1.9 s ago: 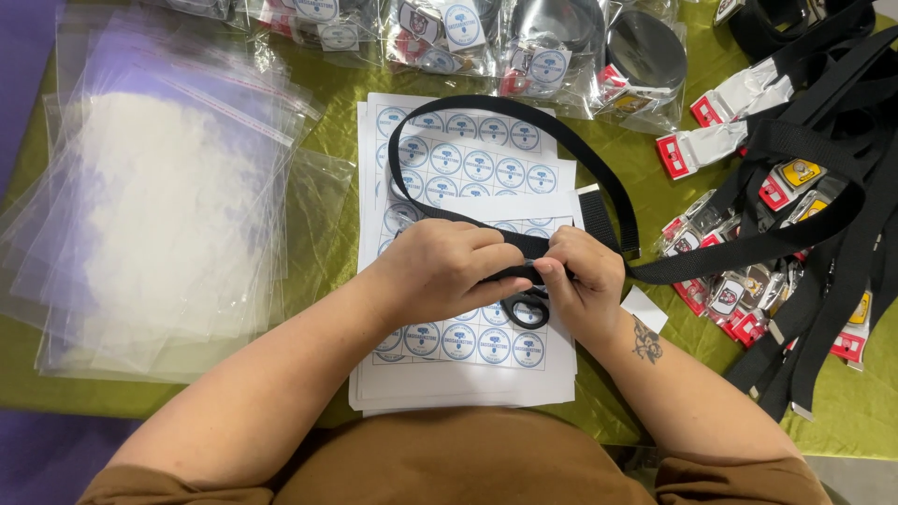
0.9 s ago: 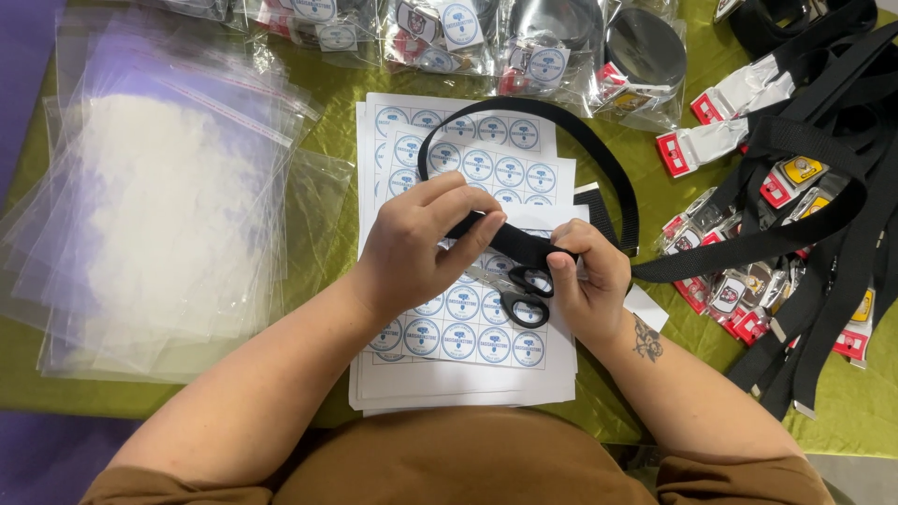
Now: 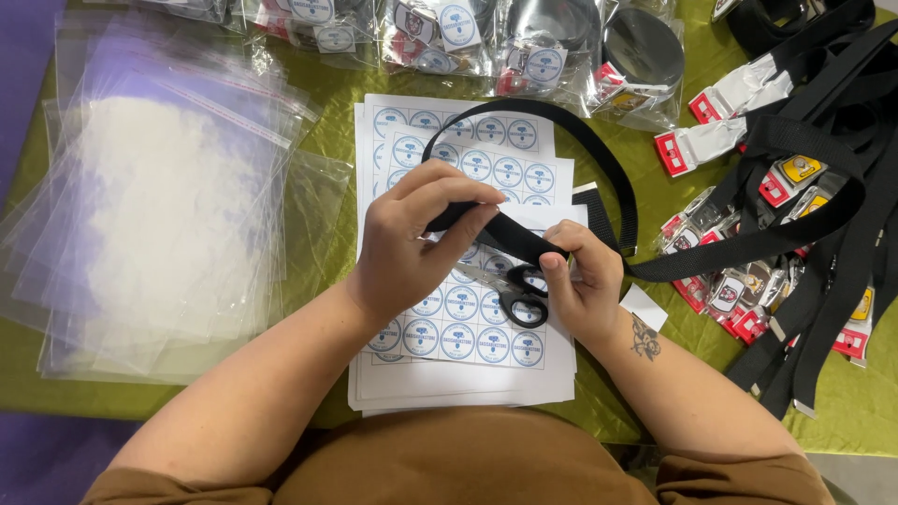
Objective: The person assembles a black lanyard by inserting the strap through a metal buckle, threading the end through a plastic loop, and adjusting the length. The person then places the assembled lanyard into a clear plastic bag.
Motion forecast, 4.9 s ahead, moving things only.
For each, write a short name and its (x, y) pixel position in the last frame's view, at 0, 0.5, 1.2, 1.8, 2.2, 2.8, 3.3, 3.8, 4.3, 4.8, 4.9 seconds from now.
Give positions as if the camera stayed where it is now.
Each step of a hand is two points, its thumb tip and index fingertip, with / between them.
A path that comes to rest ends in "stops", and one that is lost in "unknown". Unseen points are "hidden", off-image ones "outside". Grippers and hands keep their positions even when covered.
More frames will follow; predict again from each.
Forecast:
black webbing belt with red-and-white crest buckle: (505, 233) (511, 237) (515, 249) (497, 212) (501, 208) (502, 224) (519, 239) (502, 248) (514, 238) (491, 204) (487, 199)
left hand: (494, 202)/(503, 195) (496, 218)/(483, 209) (507, 223)/(496, 252) (419, 144)/(438, 172) (430, 148)/(448, 177) (453, 160)/(459, 182) (483, 203)/(499, 204) (518, 251)/(510, 247) (501, 216)/(497, 228) (447, 153)/(460, 185) (434, 150)/(451, 178)
right hand: (551, 250)/(544, 263) (531, 244)/(536, 255) (533, 258)/(531, 263) (540, 245)/(539, 248) (562, 240)/(548, 250) (536, 241)/(559, 262) (544, 242)/(550, 255) (528, 249)/(520, 256) (531, 246)/(533, 248) (538, 236)/(542, 236) (543, 232)/(549, 234)

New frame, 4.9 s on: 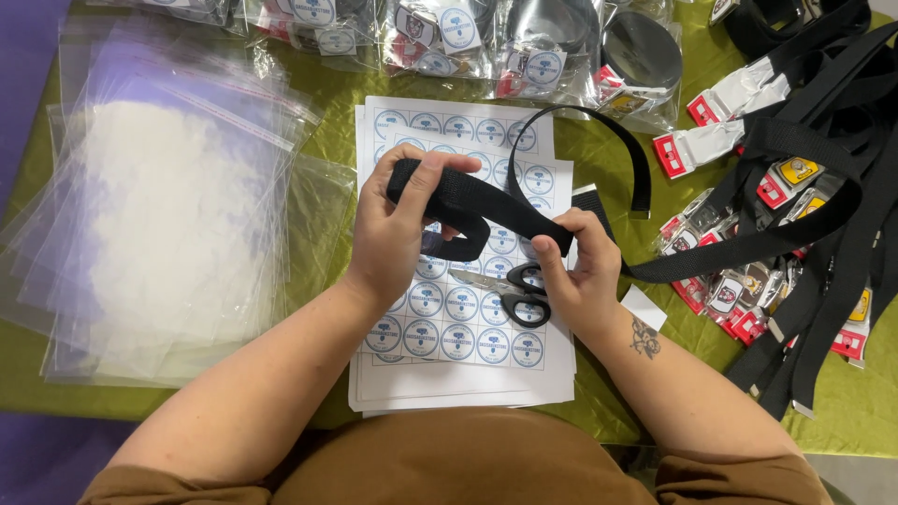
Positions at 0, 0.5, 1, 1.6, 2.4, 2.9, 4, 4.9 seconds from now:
black webbing belt with red-and-white crest buckle: (488, 201) (479, 209) (483, 206) (522, 260) (524, 262) (497, 237) (459, 233) (489, 257)
left hand: (436, 151)/(453, 179) (422, 158)/(408, 182) (455, 174)/(432, 186) (516, 252)/(529, 240) (515, 244)/(507, 251) (469, 187)/(470, 214) (415, 144)/(442, 167) (528, 254)/(518, 245)
right hand: (544, 233)/(550, 235) (545, 228)/(555, 235) (526, 241)/(541, 249) (510, 264)/(524, 257) (513, 266)/(527, 265) (527, 255)/(533, 256) (534, 238)/(540, 241) (513, 258)/(523, 254)

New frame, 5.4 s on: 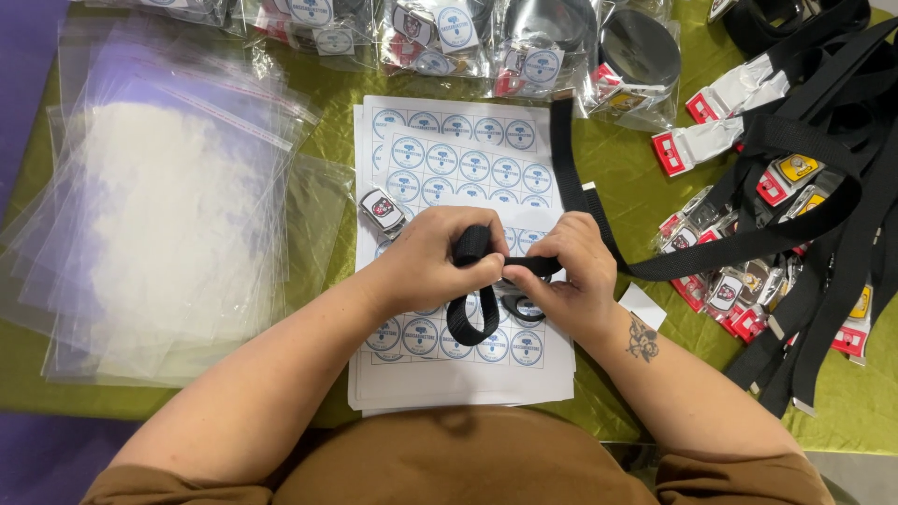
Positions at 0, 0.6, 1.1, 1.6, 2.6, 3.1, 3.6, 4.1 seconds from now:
black webbing belt with red-and-white crest buckle: (477, 250) (460, 256) (478, 253) (455, 235) (460, 234) (483, 230) (461, 223) (451, 231)
left hand: (508, 257)/(500, 261) (474, 206)/(478, 215) (516, 271)/(518, 261) (466, 191)/(468, 196) (457, 178)/(465, 193) (517, 240)/(510, 184) (463, 217)/(476, 217) (435, 193)/(446, 194)
right hand: (503, 265)/(530, 262) (544, 227)/(563, 238) (502, 271)/(530, 263) (534, 238)/(544, 238) (520, 240)/(533, 237) (503, 258)/(516, 251) (528, 217)/(526, 214) (555, 196)/(546, 190)

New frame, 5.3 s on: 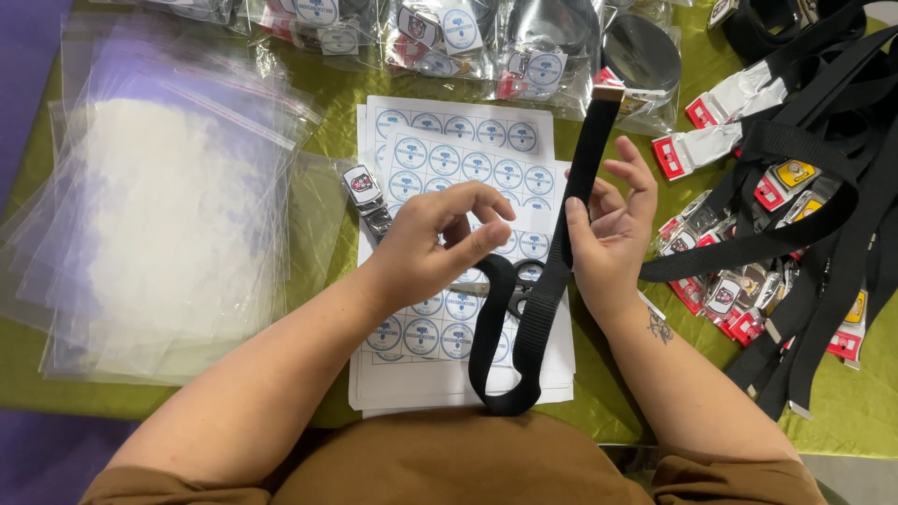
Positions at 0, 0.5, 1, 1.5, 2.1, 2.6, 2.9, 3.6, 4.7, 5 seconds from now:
black webbing belt with red-and-white crest buckle: (540, 302) (546, 309) (485, 299) (484, 305) (497, 230) (479, 234) (493, 218) (470, 233) (463, 226) (453, 227)
black webbing belt with metal tip: (727, 254) (727, 254) (727, 254) (727, 254) (727, 254) (727, 254) (738, 238) (729, 214) stops
left hand: (506, 230)/(509, 216) (467, 163)/(483, 152) (446, 277)/(457, 265) (481, 282)/(462, 288) (477, 279)/(471, 275) (467, 270)/(468, 252) (472, 272)/(467, 264) (520, 470)/(494, 471) (474, 254)/(462, 241) (472, 266)/(467, 252)
right hand: (572, 196)/(608, 166) (552, 202)/(556, 182) (545, 202)/(534, 200) (530, 199)/(522, 201) (514, 230)/(496, 200) (490, 263)/(490, 259) (588, 200)/(603, 161) (579, 181)/(594, 147) (504, 235)/(496, 230) (492, 231)/(493, 224)

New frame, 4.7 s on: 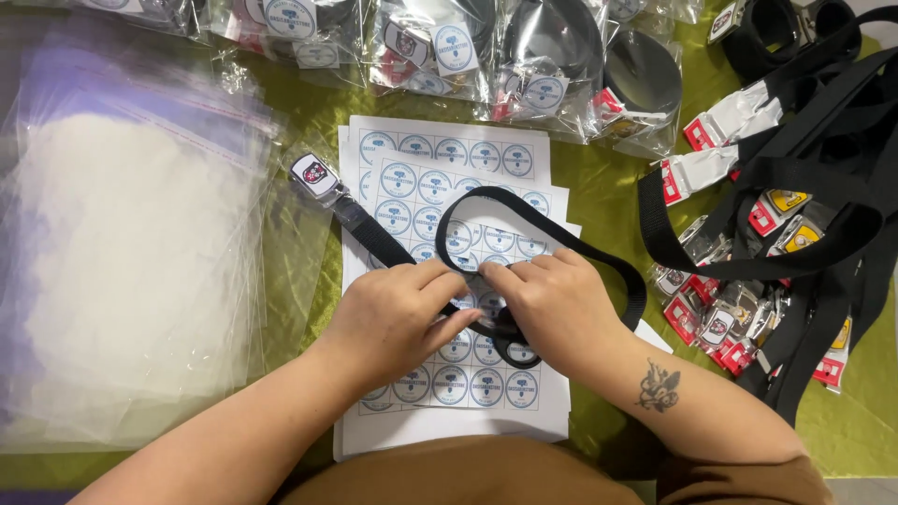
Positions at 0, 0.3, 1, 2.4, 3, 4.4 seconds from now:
black webbing belt with red-and-white crest buckle: (456, 264) (445, 263) (482, 287) (474, 253) (495, 264) (456, 231)
black-handled scissors: (508, 339) (508, 339) (508, 339) (508, 339) (508, 339) (470, 344)
left hand: (473, 310)/(459, 293) (468, 317)/(463, 301) (463, 308)/(466, 296) (473, 309)/(480, 276) (458, 304)/(463, 289) (462, 276)/(451, 271)
right hand: (502, 281)/(494, 275) (490, 278)/(491, 270) (533, 250)/(525, 261) (487, 310)/(485, 308) (581, 200)/(579, 161) (493, 363)/(469, 324)

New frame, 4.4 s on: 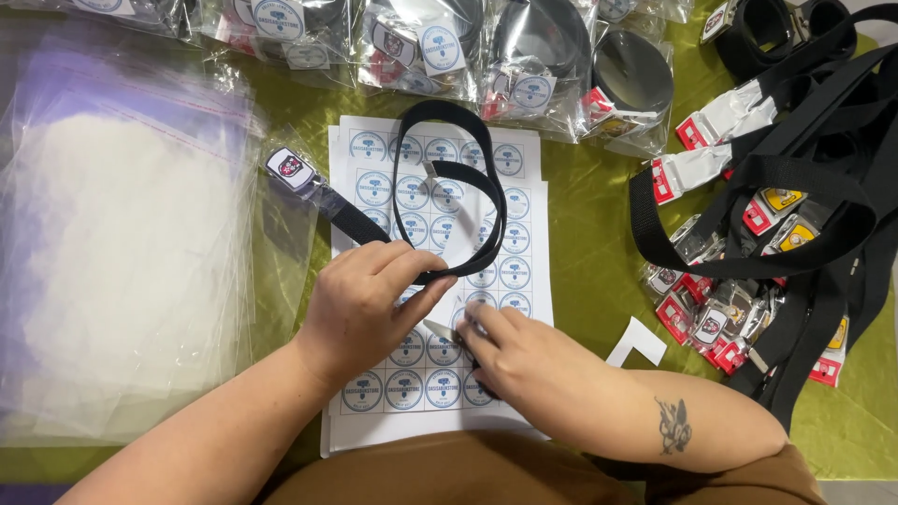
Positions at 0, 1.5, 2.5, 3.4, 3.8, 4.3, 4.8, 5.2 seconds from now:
black webbing belt with red-and-white crest buckle: (446, 231) (484, 246) (472, 244) (473, 242) (469, 232) stops
black-handled scissors: (460, 345) (468, 386) stops
left hand: (448, 276)/(438, 271) (455, 301)/(460, 288) (453, 299)/(458, 294) (445, 289)/(460, 253) (441, 287)/(452, 249) (440, 283)/(459, 235) (439, 283)/(454, 244) (441, 279)/(454, 245)
right hand: (483, 364)/(459, 325) (535, 217)/(520, 216) (474, 279)/(469, 265) (521, 231)/(516, 243) (480, 268)/(477, 263) (529, 236)/(518, 239) (502, 262)/(499, 255) (487, 259)/(484, 254)

